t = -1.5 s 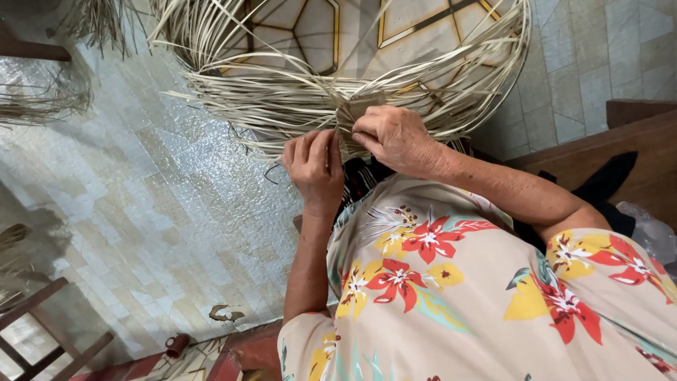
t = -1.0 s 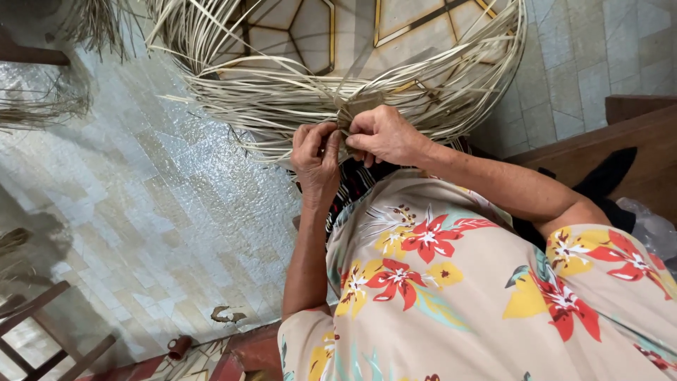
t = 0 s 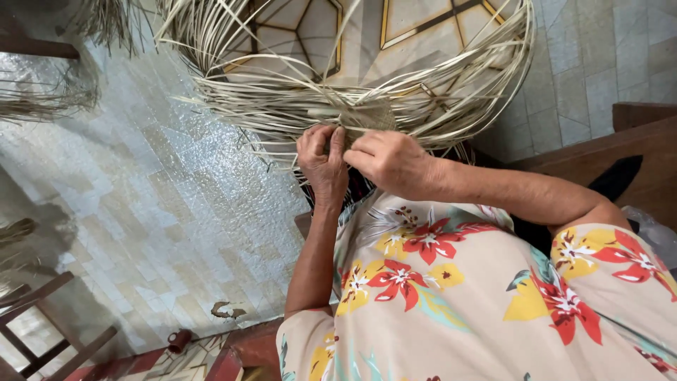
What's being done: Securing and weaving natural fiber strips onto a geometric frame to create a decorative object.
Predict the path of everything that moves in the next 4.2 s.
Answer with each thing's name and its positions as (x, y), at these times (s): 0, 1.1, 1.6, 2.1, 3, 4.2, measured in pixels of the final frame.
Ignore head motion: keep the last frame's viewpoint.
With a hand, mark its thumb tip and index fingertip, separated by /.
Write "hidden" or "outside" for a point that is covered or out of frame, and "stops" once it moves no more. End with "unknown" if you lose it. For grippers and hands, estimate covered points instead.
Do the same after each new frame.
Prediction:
left hand: (340, 124)/(338, 126) (342, 122)/(339, 124) (335, 118)/(331, 109) (331, 107)/(334, 121) (353, 147)/(349, 140) (339, 124)/(340, 122)
right hand: (351, 155)/(348, 154) (348, 126)/(338, 122) (340, 120)/(338, 119) (340, 131)/(340, 125) (369, 121)/(347, 113) (343, 118)/(339, 117)

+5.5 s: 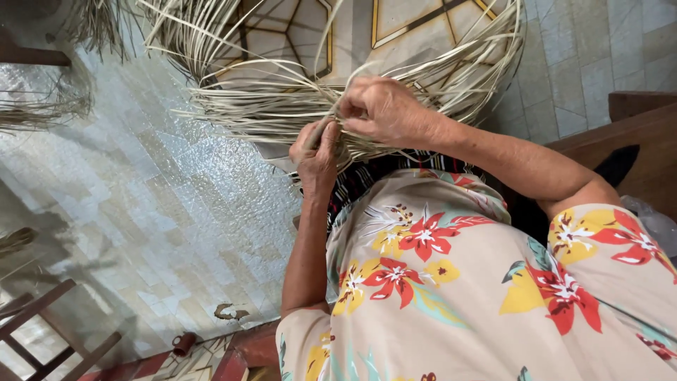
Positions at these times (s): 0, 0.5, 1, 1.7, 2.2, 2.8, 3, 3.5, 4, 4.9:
left hand: (332, 123)/(334, 120) (335, 123)/(335, 119) (334, 121)/(338, 126) (338, 123)/(337, 127) (339, 124)/(333, 127) (337, 119)/(333, 116) (333, 114)/(338, 122) (366, 162)/(364, 177) (334, 128)/(334, 126) (341, 131)/(341, 127)
right hand: (344, 127)/(347, 124) (347, 131)/(347, 135) (346, 115)/(323, 117) (402, 156)/(351, 179) (351, 133)/(349, 134) (341, 123)/(344, 123) (338, 122)/(351, 122) (347, 107)/(345, 111) (353, 126)/(355, 119) (356, 143)/(361, 138)

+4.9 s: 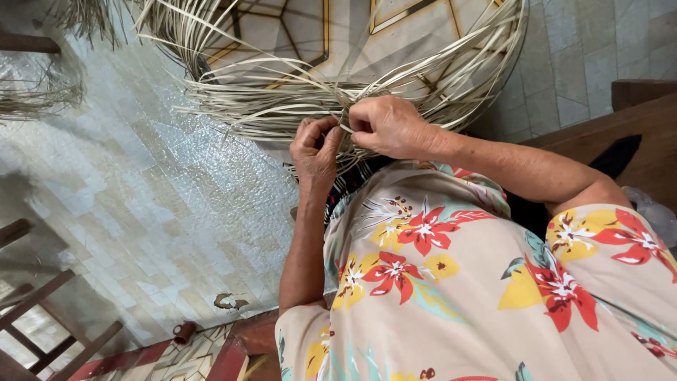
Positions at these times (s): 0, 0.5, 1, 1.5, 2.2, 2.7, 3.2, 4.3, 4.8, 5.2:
left hand: (337, 124)/(338, 119) (335, 120)/(337, 124) (333, 117)/(337, 123) (337, 116)/(340, 121) (335, 114)/(338, 118) (333, 113)/(337, 121) (338, 116)/(337, 126) (335, 115)/(334, 117) (331, 117)/(325, 115) (325, 104)/(327, 120)
right hand: (353, 136)/(358, 130) (334, 123)/(314, 122) (341, 117)/(333, 121) (346, 118)/(344, 106) (355, 125)/(360, 119) (353, 124)/(340, 129) (351, 70)/(366, 46) (348, 123)/(350, 123) (340, 114)/(334, 119) (340, 113)/(337, 113)

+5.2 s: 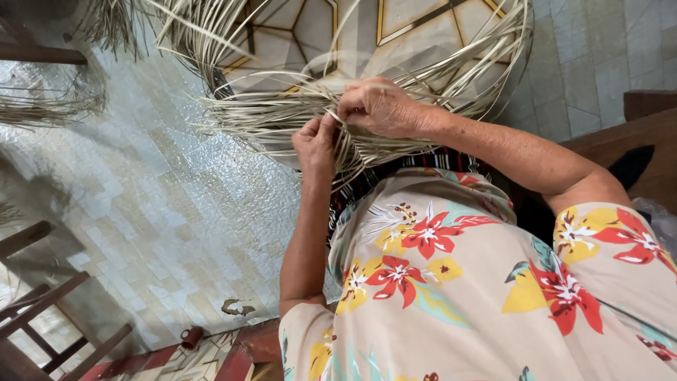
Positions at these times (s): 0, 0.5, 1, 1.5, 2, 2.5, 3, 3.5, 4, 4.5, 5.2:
left hand: (335, 112)/(336, 126) (286, 100)/(318, 130) (335, 137)/(328, 120) (236, 224)/(158, 234) (342, 134)/(319, 123) (340, 131)/(337, 139) (342, 126)/(340, 125) (340, 124)/(344, 124) (340, 123)/(335, 123) (341, 123)/(347, 119) (345, 125)/(347, 119)
right hand: (349, 120)/(346, 120) (345, 123)/(341, 122) (343, 124)/(341, 124) (344, 126)/(343, 127) (346, 111)/(343, 109) (349, 108)/(343, 110) (331, 118)/(337, 117) (333, 113)/(335, 116) (329, 117)/(339, 119) (347, 133)/(348, 136) (361, 131)/(366, 132)

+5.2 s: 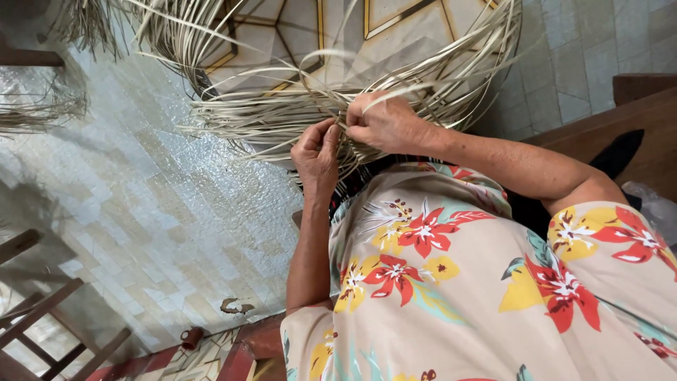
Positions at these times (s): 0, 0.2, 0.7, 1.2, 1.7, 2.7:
left hand: (333, 125)/(334, 118) (329, 123)/(331, 118) (340, 128)/(340, 132) (330, 121)/(335, 123) (329, 119)/(336, 120) (339, 116)/(341, 113)
right hand: (350, 130)/(355, 131) (349, 131)/(348, 135) (333, 117)/(310, 91) (333, 119)/(327, 112) (337, 138)/(336, 134) (358, 125)/(366, 125)

